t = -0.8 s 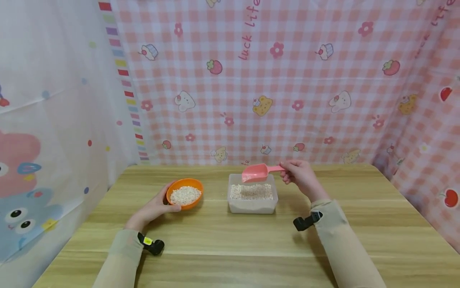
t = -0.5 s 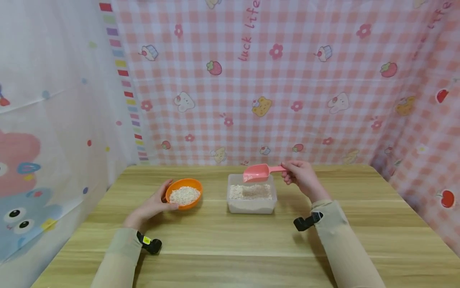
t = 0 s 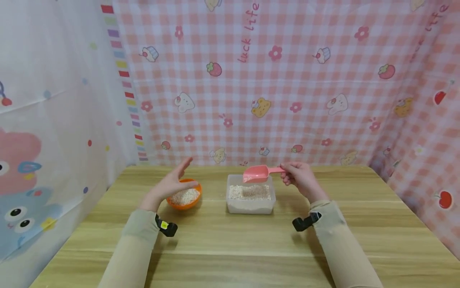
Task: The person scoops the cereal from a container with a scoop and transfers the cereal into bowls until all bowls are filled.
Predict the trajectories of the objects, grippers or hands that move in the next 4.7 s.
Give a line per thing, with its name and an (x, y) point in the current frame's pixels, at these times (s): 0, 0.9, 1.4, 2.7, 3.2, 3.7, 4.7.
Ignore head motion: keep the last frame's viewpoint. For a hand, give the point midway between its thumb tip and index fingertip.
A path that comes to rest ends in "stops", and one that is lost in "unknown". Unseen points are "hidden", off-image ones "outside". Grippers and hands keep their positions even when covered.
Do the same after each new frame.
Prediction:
pink plastic scoop: (259, 173) (256, 178) (261, 182) (250, 189) (244, 188) (242, 183) (251, 177)
left hand: (196, 169) (234, 183) unknown
right hand: (276, 165) (273, 169) (275, 168) (264, 177) (256, 178) (254, 172) (269, 170)

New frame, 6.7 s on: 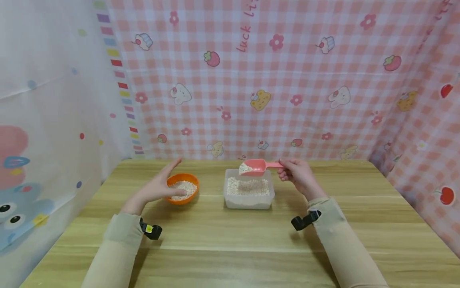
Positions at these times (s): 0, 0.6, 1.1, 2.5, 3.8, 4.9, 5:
pink plastic scoop: (256, 167) (256, 168) (255, 169) (218, 163) (192, 170) stops
left hand: (186, 173) (178, 183) (177, 186) stops
right hand: (275, 161) (274, 162) (272, 162) (237, 154) (209, 158) (202, 158) (203, 157)

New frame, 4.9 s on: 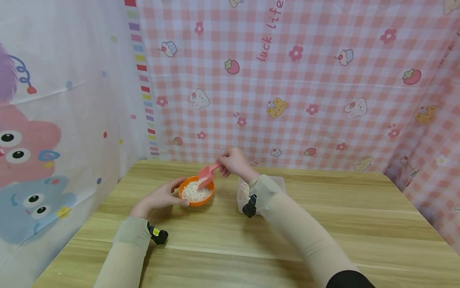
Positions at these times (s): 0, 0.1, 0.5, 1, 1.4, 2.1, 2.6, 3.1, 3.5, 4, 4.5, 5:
pink plastic scoop: (207, 175) (208, 174) (212, 173) (234, 170) (260, 174) (276, 180) (276, 180) (277, 180) (280, 179) (279, 178) (277, 183) (276, 190)
right hand: (217, 161) (218, 161) (224, 159) (250, 158) (278, 164) (293, 171) (294, 169) (295, 170) (296, 165) (290, 162) (281, 166) (279, 172)

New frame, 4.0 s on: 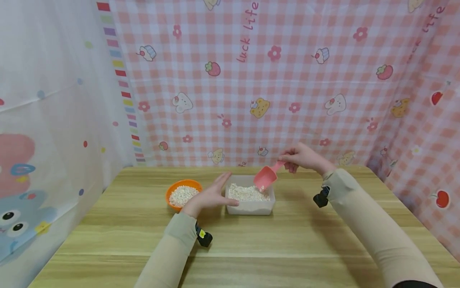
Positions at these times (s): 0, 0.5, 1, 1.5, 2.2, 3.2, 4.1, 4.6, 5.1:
pink plastic scoop: (266, 177) (263, 182) (263, 189) (262, 191) (254, 193) (258, 182) stops
right hand: (275, 160) (267, 164) (265, 171) (271, 177) (267, 182) (276, 174) stops

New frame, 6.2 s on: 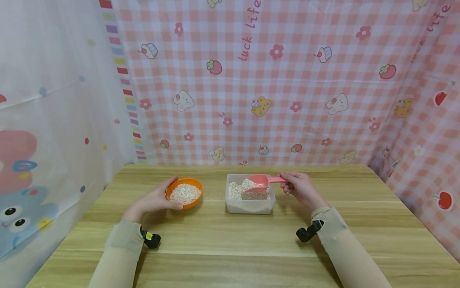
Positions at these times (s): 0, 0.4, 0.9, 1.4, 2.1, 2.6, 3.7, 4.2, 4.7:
pink plastic scoop: (259, 182) (259, 182) (257, 179) (250, 176) (234, 173) (223, 174) (204, 178) (199, 180) (193, 183)
right hand: (276, 173) (275, 174) (274, 171) (267, 168) (252, 164) (241, 164) (223, 166) (217, 167) (210, 168)

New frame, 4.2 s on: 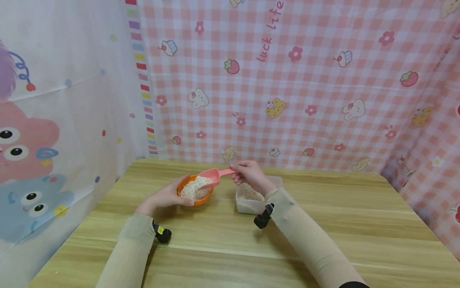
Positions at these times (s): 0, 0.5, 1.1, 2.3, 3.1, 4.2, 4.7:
pink plastic scoop: (210, 178) (204, 181) (201, 184) (209, 182) (214, 175) (272, 174) (275, 175)
right hand: (229, 166) (222, 167) (216, 172) (223, 169) (227, 163) (290, 166) (293, 168)

